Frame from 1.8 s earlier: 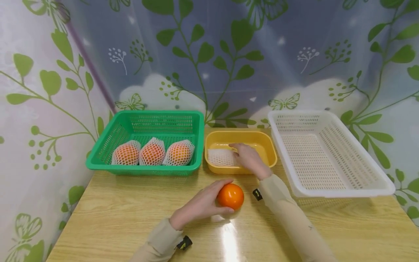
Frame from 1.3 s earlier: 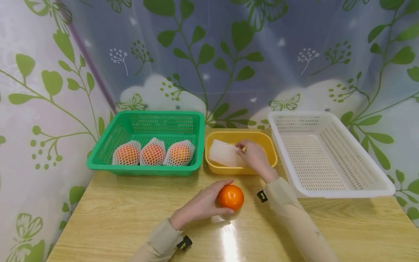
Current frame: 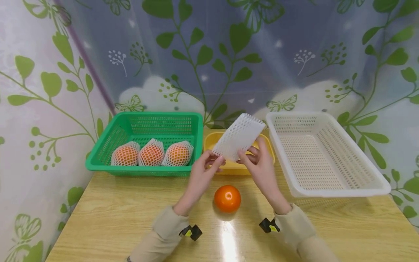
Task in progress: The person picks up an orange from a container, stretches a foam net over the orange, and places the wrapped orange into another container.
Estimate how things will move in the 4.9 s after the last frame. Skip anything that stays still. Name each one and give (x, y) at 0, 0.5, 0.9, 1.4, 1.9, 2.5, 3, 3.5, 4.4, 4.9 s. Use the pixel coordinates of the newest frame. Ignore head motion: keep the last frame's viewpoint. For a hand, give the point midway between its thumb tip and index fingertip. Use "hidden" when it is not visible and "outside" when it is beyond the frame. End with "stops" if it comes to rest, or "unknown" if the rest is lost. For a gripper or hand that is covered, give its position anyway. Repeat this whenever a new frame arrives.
orange: (227, 199) (227, 199) (227, 199) (227, 199) (227, 199) (227, 199) (227, 199) (227, 199) (225, 190) (226, 181)
white foam net: (238, 138) (234, 147) (233, 155) (232, 165) (232, 169) (232, 177) (227, 191) (227, 195) (227, 189) (228, 182)
left hand: (223, 156) (218, 150) (220, 152) (229, 158) (229, 165) (223, 166) (219, 177) (216, 183) (216, 174) (219, 163)
right hand: (240, 144) (233, 155) (236, 156) (232, 164) (237, 165) (241, 173) (237, 184) (238, 188) (236, 179) (234, 172)

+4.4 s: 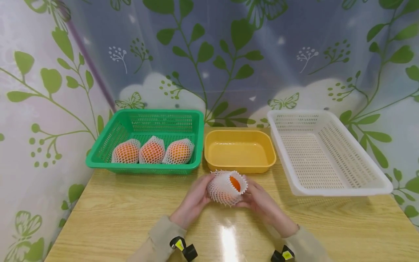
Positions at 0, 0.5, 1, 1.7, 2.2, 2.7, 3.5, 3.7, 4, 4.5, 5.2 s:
orange: (225, 188) (227, 180) (229, 182) (230, 175) (231, 175) (230, 176) (232, 169) (234, 170) (241, 166) (241, 163) (224, 161)
white foam net: (227, 188) (228, 181) (229, 183) (228, 175) (231, 175) (230, 176) (231, 171) (234, 172) (240, 169) (241, 166) (224, 161)
left hand: (216, 173) (220, 161) (226, 162) (223, 157) (224, 159) (223, 159) (223, 156) (224, 158) (226, 162) (234, 155) (225, 155)
right hand: (237, 177) (235, 171) (235, 173) (241, 164) (244, 167) (245, 168) (237, 164) (235, 168) (240, 164) (247, 159) (237, 164)

